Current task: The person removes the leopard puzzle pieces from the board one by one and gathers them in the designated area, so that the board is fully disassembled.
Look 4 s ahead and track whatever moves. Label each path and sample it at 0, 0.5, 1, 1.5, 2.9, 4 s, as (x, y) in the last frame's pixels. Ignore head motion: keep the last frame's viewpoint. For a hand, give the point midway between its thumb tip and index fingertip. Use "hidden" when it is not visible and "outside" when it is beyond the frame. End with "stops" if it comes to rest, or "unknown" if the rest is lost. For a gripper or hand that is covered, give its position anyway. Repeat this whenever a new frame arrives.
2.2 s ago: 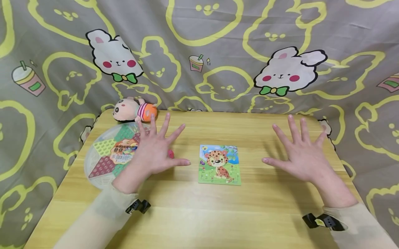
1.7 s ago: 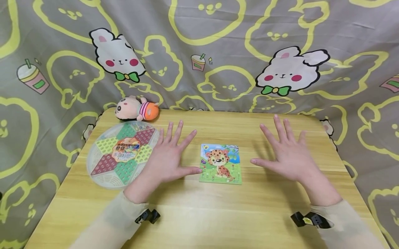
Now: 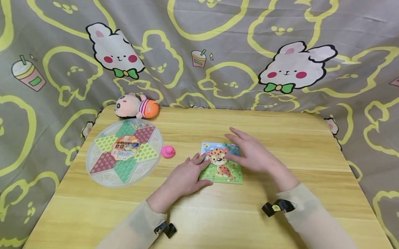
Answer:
right hand: (226, 146) (215, 148) (209, 150) stops

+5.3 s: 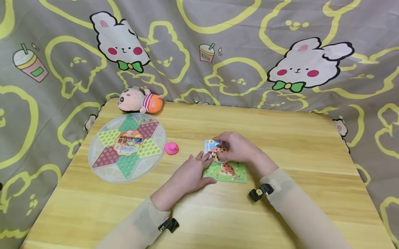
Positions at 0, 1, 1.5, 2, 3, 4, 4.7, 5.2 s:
puzzle piece with bee and leopard ear: (214, 147) (231, 142) (248, 143) (258, 147) (257, 149) (256, 147) hidden hidden
right hand: (215, 148) (233, 144) (250, 145) (261, 148) (260, 151) (260, 143) (237, 145) (226, 149)

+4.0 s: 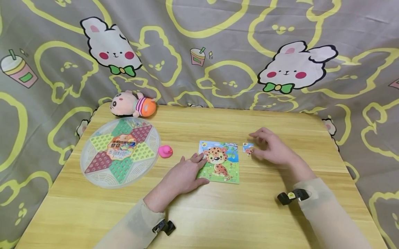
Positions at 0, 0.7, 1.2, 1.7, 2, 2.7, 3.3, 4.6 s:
left hand: (209, 171) (220, 173) unknown
right hand: (252, 144) (230, 146) (220, 151) (219, 152) (219, 152) (216, 152) (215, 151) (220, 152)

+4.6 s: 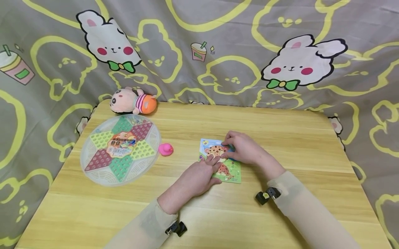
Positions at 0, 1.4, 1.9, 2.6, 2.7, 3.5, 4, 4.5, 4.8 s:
puzzle piece with spotted leopard forehead: (219, 147) (218, 146) (219, 146) (219, 148) (219, 148) (229, 141) (248, 142) (265, 144) (272, 147)
right hand: (222, 151) (217, 151) (219, 150) (220, 150) (220, 150) (230, 141) (251, 143) (269, 144) (276, 147)

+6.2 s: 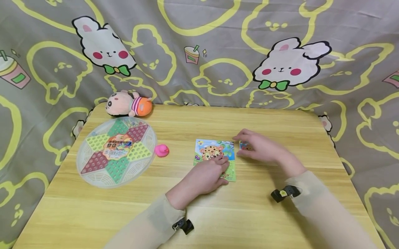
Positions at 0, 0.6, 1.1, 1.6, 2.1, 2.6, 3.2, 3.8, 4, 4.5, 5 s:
blue-green puzzle piece with branch: (227, 148) (227, 148) (227, 148) (227, 148) (227, 148) (227, 148) (228, 146) (227, 147) (227, 147) (229, 146) (241, 145)
right hand: (236, 146) (222, 151) (223, 151) (223, 150) (222, 152) (223, 151) (225, 150) (225, 149) (226, 149) (230, 147) (242, 147)

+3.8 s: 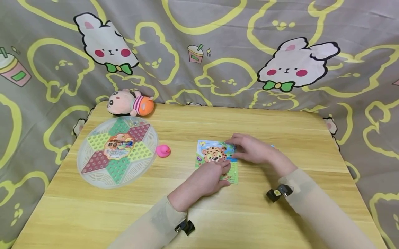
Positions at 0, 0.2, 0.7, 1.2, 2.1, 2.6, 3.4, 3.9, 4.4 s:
blue-green puzzle piece with branch: (229, 149) (230, 148) (232, 147) (244, 147) (274, 148) (288, 151) stops
right hand: (227, 151) (229, 150) (233, 148) (245, 149) (277, 149) (291, 151) (292, 150) (268, 152) (232, 156)

